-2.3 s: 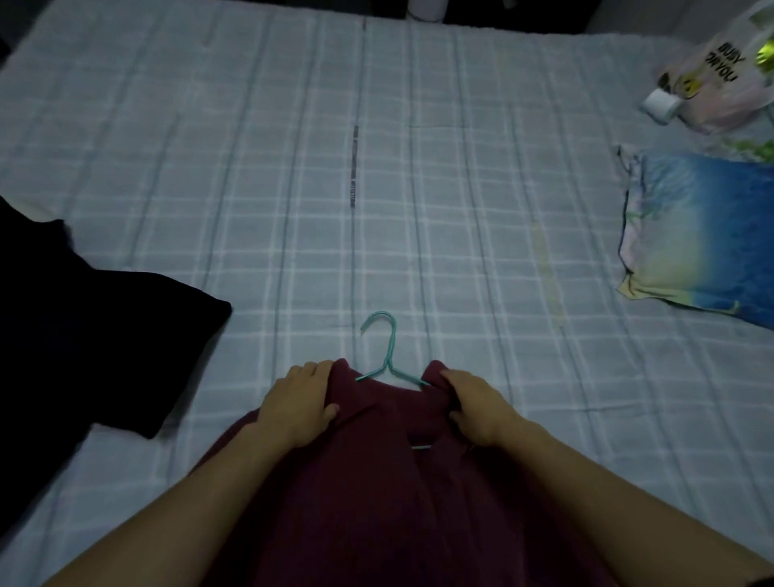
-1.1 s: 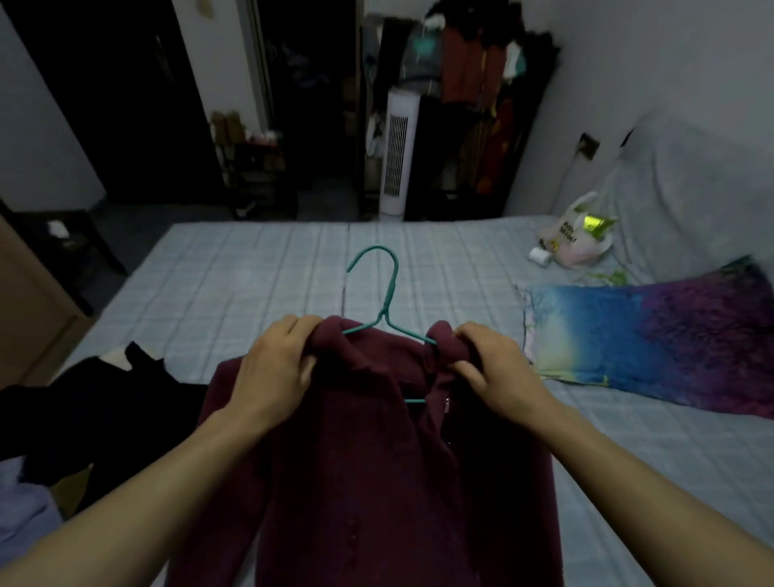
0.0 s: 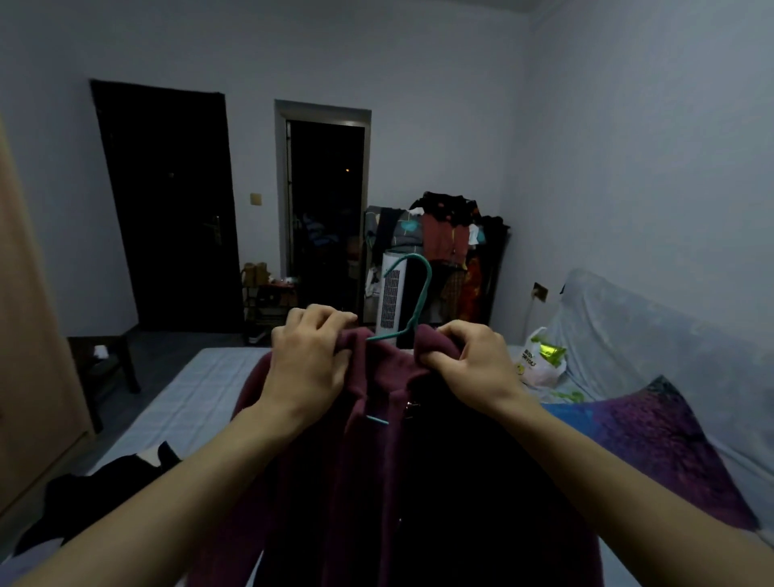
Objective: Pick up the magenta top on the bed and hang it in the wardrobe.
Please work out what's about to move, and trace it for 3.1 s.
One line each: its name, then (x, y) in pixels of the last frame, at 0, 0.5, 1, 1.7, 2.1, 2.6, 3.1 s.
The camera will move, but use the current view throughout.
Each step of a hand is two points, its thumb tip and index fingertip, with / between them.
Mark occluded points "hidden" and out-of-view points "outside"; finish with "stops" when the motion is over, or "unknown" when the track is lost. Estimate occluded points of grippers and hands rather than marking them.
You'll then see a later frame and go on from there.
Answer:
magenta top on a teal hanger: (405, 484) (390, 488) (378, 501) (303, 537) (284, 560) outside hidden
left hand: (348, 349)/(353, 316) (409, 376)/(400, 385) (388, 400)/(396, 402) (280, 457)/(306, 452) (220, 442)/(225, 440) (123, 515)/(114, 473) unknown
right hand: (423, 352)/(427, 346) (408, 368)/(415, 365) (367, 425)/(362, 378) (408, 397)/(391, 367) (367, 417)/(362, 407) (366, 450)/(370, 438) unknown

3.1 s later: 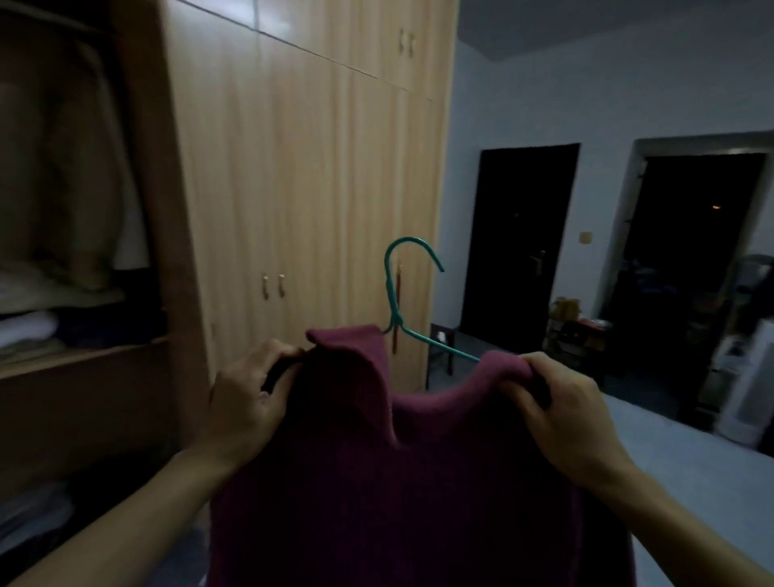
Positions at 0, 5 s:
magenta top on a teal hanger: (411, 502) outside
left hand: (303, 366)/(304, 356) outside
right hand: (505, 383)/(505, 373) outside

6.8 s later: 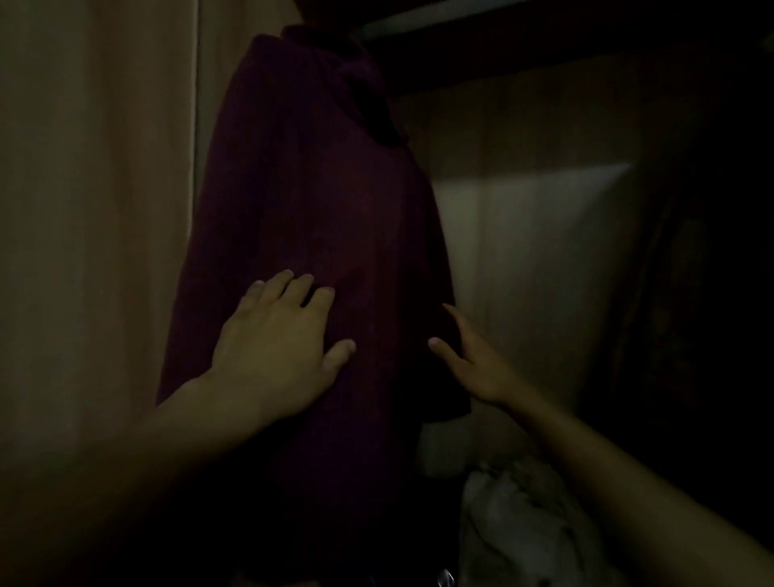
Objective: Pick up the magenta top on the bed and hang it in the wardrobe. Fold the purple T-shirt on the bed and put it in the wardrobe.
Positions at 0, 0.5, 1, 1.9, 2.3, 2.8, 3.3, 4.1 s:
left hand: (360, 335)/(334, 278) (417, 436)/(375, 345) unknown
right hand: (430, 335)/(439, 300) (591, 461)/(589, 354) unknown

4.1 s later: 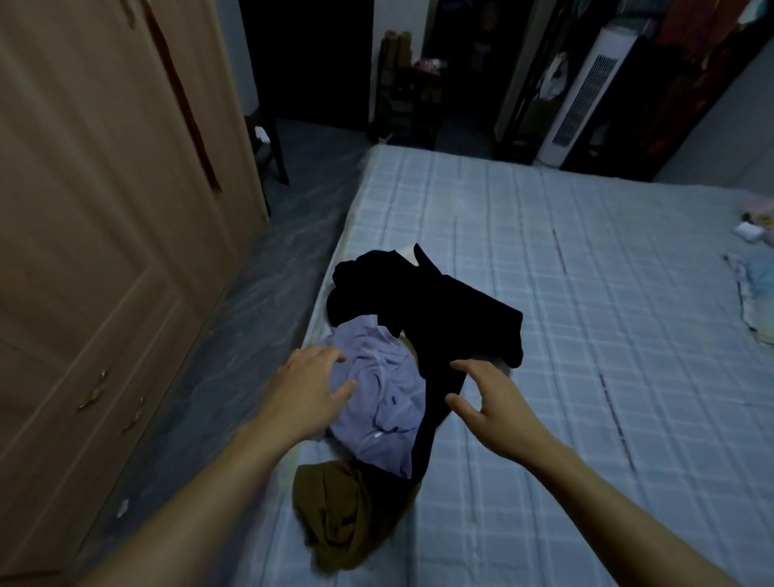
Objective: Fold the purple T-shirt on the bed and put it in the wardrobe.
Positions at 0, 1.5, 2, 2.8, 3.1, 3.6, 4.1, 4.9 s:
light purple T-shirt: (377, 393) (379, 387) (436, 323) outside outside outside outside outside
left hand: (353, 379)/(343, 357) (387, 308)/(386, 309) (443, 238)/(440, 236) outside outside outside outside outside
right hand: (448, 394)/(453, 361) (431, 346)/(430, 349) (509, 296)/(520, 302) outside outside outside outside outside

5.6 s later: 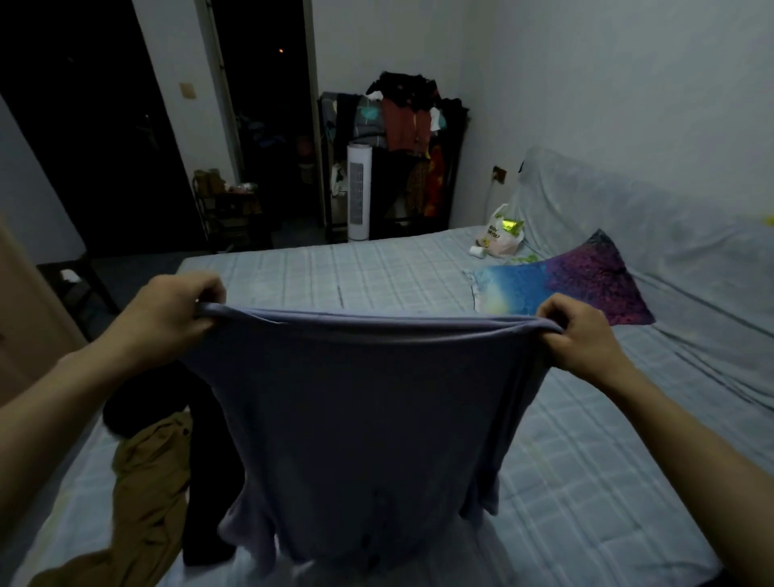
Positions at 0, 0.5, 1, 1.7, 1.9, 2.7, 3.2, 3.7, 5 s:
light purple T-shirt: (375, 430) (446, 498) outside (392, 409) (382, 400) (397, 392) (406, 387) (400, 388) (402, 367)
right hand: (540, 334)/(540, 328) (673, 363)/(670, 364) (726, 343)/(757, 353) (473, 320)/(481, 317) (459, 328)/(469, 327) (394, 324)/(395, 319) (388, 332)/(394, 307) (406, 328)/(397, 307) (435, 295)/(423, 283)

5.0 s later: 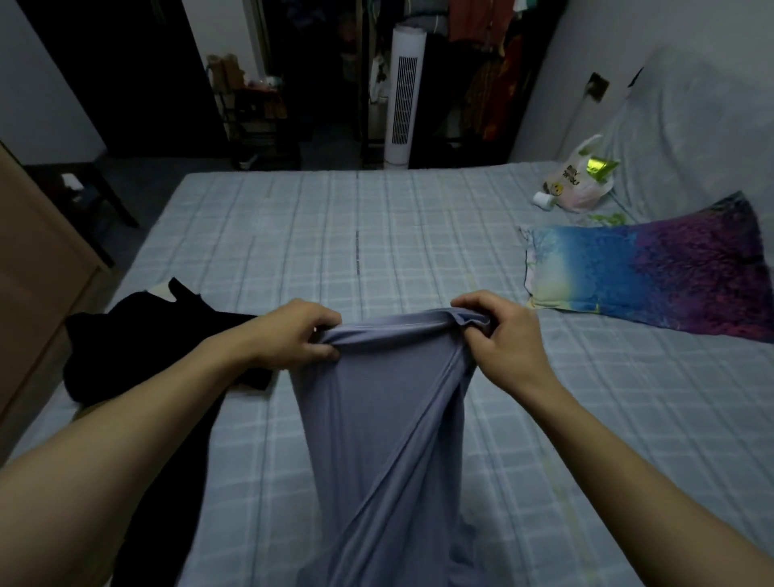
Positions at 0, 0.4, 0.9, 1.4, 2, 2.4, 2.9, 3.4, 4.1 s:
light purple T-shirt: (389, 460) (357, 412) (327, 249) (315, 345) (369, 383) (346, 333) (366, 310) (380, 177) (376, 447)
left hand: (335, 356)/(321, 346) (279, 263)/(271, 268) (183, 101)/(197, 69) (152, 13)/outside (239, 133)/(231, 112) (205, 183)/(213, 173) (282, 147)/(281, 142) (293, 17)/(289, 1) (309, 505)/(301, 508)
right hand: (470, 329)/(452, 307) (469, 249)/(449, 229) (555, 69)/(527, 50) (566, 52)/(554, 44) (561, 86)/(547, 95) (589, 138)/(557, 146) (515, 121)/(504, 128) outside (493, 483)/(494, 485)

